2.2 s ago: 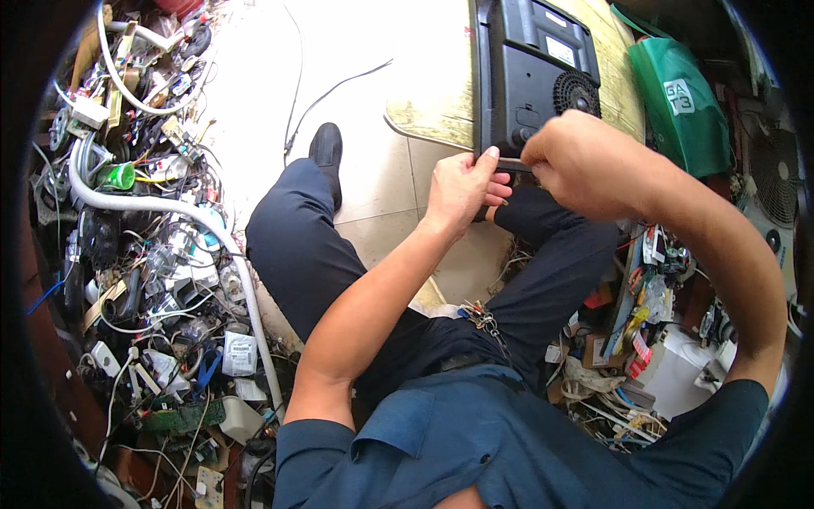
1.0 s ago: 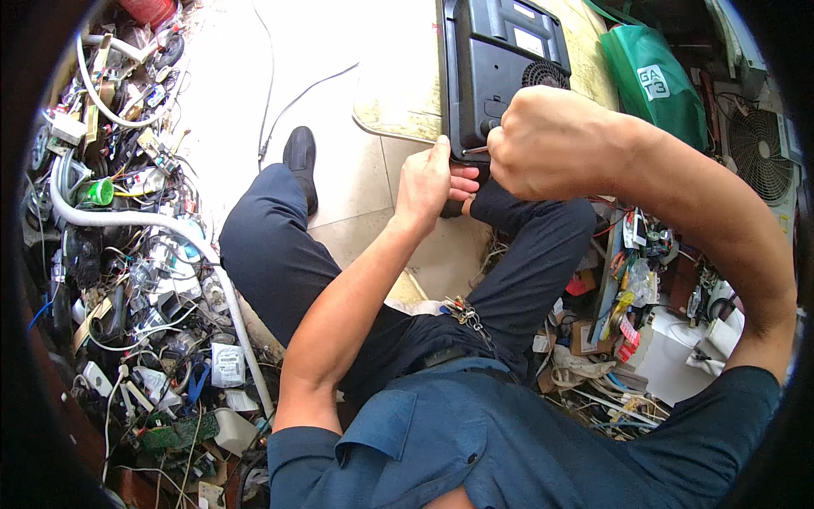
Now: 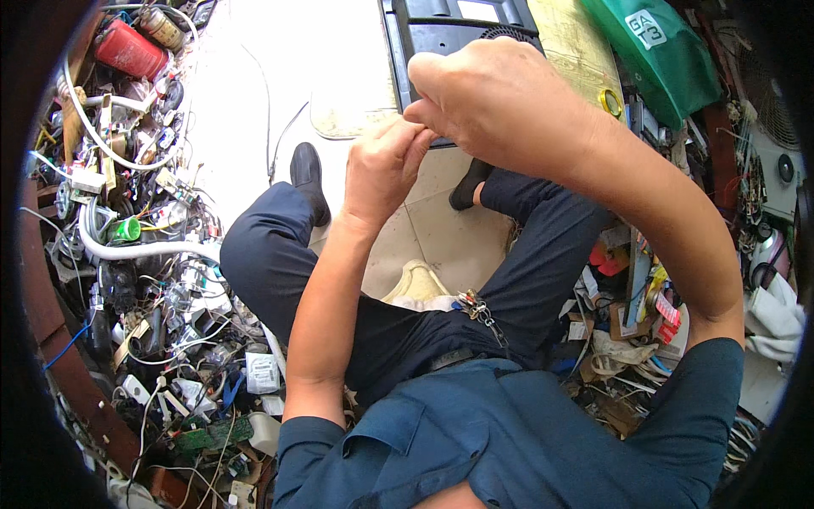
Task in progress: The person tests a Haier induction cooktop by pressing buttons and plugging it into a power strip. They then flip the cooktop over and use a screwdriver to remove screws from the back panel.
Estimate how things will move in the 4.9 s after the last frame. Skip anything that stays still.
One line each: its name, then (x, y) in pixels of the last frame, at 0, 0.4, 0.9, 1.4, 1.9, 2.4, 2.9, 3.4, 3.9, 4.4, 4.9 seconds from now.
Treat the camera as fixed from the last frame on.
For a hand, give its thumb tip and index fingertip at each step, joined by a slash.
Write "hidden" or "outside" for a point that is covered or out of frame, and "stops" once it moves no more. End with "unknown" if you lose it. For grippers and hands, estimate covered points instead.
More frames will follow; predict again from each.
red-handled screwdriver: hidden hidden hidden hidden hidden hidden hidden (579, 176) (617, 224) (597, 202) (552, 176)
left hand: (433, 139)/(425, 130) (427, 150)/(418, 136) (426, 145)/(420, 140) (425, 146)/(420, 139) (427, 147)/(419, 141) (425, 148)/(416, 141) (426, 145)/(418, 138) (412, 137)/(394, 140) (561, 158)/(555, 151) (561, 193)/(563, 184) (477, 148)/(475, 147)
right hand: (420, 104)/(448, 92) (452, 117)/(460, 104) (441, 119)/(453, 104) (442, 139)/(456, 119) (443, 122)/(467, 104) (426, 118)/(440, 101) (453, 131)/(467, 114) (595, 184)/(604, 180) (629, 233)/(626, 222) (608, 222)/(604, 206) (562, 188)/(562, 173)

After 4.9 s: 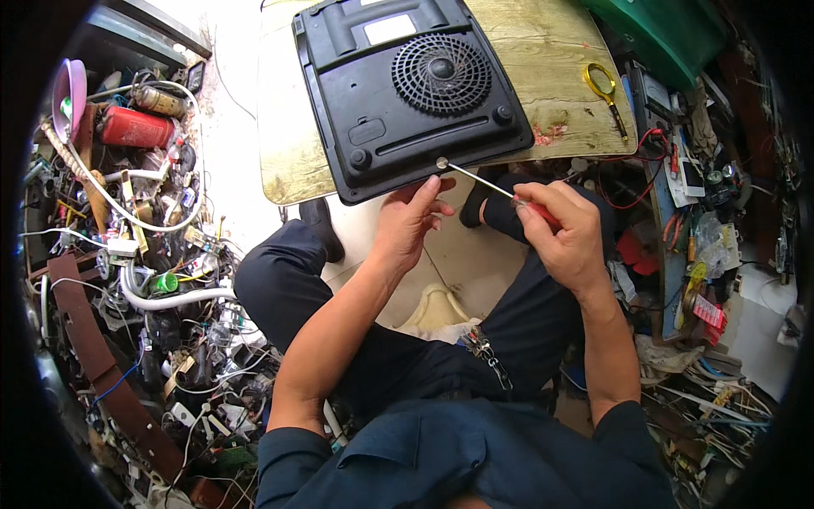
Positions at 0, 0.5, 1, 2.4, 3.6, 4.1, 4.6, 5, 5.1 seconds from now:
red-handled screwdriver: (511, 197) (507, 199) (491, 193) (452, 139) (462, 153) (447, 153) (460, 148) (445, 153) (443, 153)
left hand: (432, 177)/(439, 173) (446, 170)/(456, 169) (453, 167)/(465, 169) (430, 162)/(448, 161) (441, 159)/(455, 169) (440, 155)/(453, 166) (438, 155)/(454, 171) (441, 160)/(460, 173) (448, 164)/(465, 175)
right hand: (526, 210)/(524, 191) (521, 214)/(517, 192) (515, 217)/(502, 198) (465, 126)/(473, 127) (476, 150)/(472, 142) (467, 156)/(488, 147) (481, 149)/(492, 142) (488, 149)/(482, 132) (475, 154)/(472, 136)

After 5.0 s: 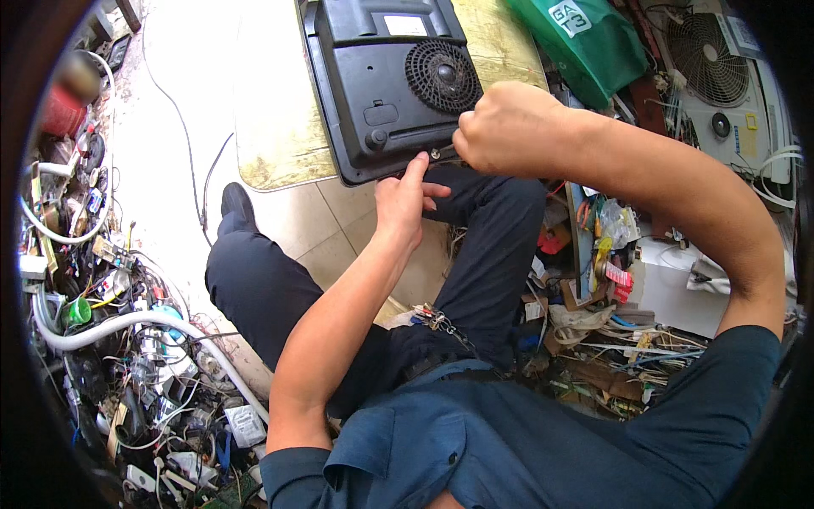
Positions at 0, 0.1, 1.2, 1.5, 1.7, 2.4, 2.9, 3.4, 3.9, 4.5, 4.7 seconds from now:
left hand: (425, 154)/(432, 167) (433, 158)/(435, 169) (442, 162)/(445, 152) (452, 160)/(454, 150) (451, 160)/(453, 151) (452, 154)/(451, 151) (431, 165)/(422, 149) (433, 157)/(426, 153) (430, 156)/(425, 154) stops
right hand: (492, 148)/(487, 134) (486, 151)/(482, 137) (482, 167)/(488, 158) (466, 161)/(483, 155) (479, 169)/(484, 161) (476, 152)/(487, 141) (476, 144)/(494, 127) (473, 142)/(488, 125) (481, 152)/(496, 140) (473, 151)/(490, 135) (484, 155)/(507, 138)

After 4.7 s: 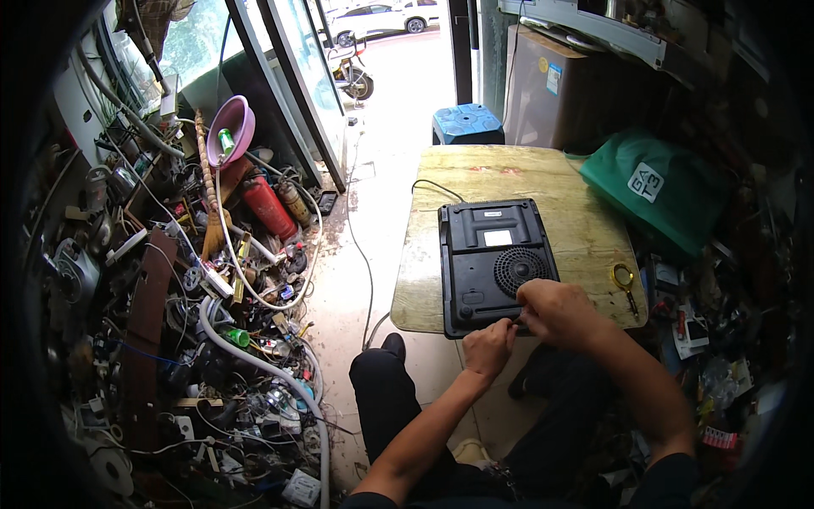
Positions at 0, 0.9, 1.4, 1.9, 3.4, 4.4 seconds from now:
black induction cooktop: (497, 263) (497, 263) (497, 263) (497, 263) (461, 278) (463, 279)
red-handled screwdriver: hidden (624, 347) (630, 349) (594, 312) (479, 348) (499, 321)
left hand: (514, 327)/(509, 326) (582, 320)/(574, 321) (600, 316)/(607, 304) (478, 361)/(471, 351) (396, 295)/(392, 275) (420, 284)/(414, 277)
right hand: (514, 317)/(532, 305) (643, 349)/(631, 344) (640, 358)/(632, 334) (602, 322)/(582, 324) (479, 356)/(491, 350) (503, 331)/(511, 333)

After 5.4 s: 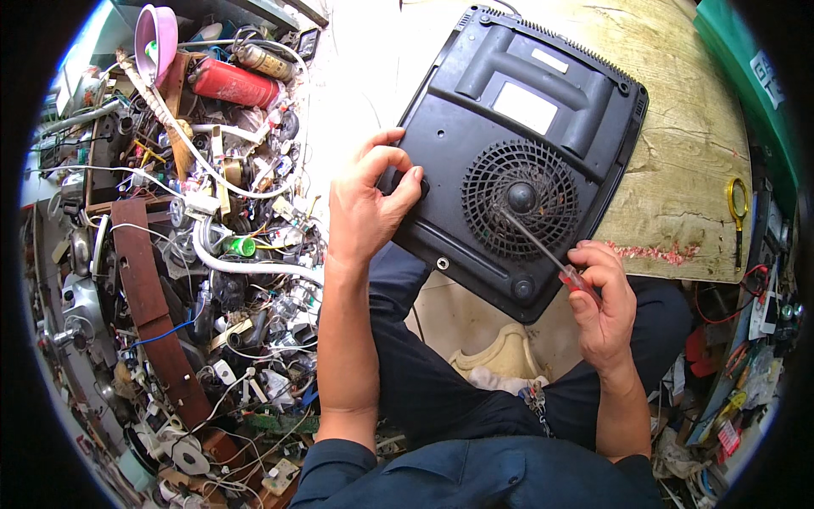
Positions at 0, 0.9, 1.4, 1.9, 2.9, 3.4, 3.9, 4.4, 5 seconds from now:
red-handled screwdriver: (563, 270) (589, 239) (431, 166) (423, 163) (427, 165) (428, 160) (434, 147) (417, 143) (413, 145)
left hand: (413, 172)/(405, 169) (404, 169)/(402, 159) (411, 192)/(400, 168) (407, 201)/(403, 172) (403, 201)/(405, 175) (401, 194)/(407, 170) (381, 175)/(386, 152) stops
right hand: (568, 297)/(582, 281) (592, 285)/(579, 237) (432, 181)/(447, 169) (428, 181)/(445, 171) (425, 191)/(441, 168) (428, 189)/(436, 159) (430, 179)/(441, 163) (418, 170)/(430, 155) (421, 167)/(430, 152)

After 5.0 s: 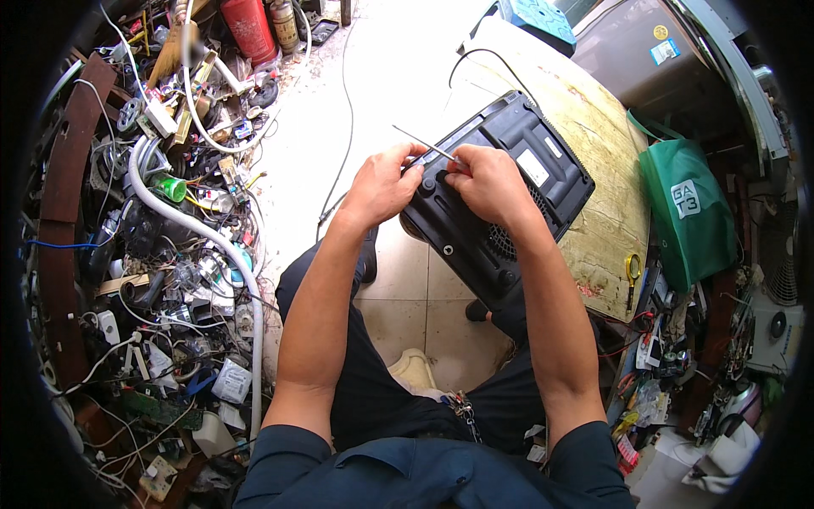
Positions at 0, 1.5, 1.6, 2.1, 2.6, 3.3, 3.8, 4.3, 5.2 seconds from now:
black induction cooktop: (504, 191) (501, 191) (498, 191) (485, 189) (449, 169) (458, 176) (499, 183) stops
red-handled screwdriver: (452, 158) (469, 151) (458, 157) (598, 174) (583, 198) (596, 308) (619, 301) (614, 299) (597, 274)
left hand: (418, 168)/(419, 153) (420, 164)/(420, 156) (419, 162)/(418, 155) (386, 200)/(377, 200) (359, 162)/(366, 172) (425, 103)/(397, 88) (536, 220)/(550, 201) (536, 223)/(549, 205) (540, 228)/(552, 208)
right hand: (451, 175)/(460, 168) (458, 174)/(475, 171) (454, 177)/(469, 173) (585, 173)/(586, 179) (574, 197)/(575, 207) (597, 316)/(603, 303) (614, 316)/(635, 302) (609, 311)/(626, 305) (592, 286)/(610, 274)

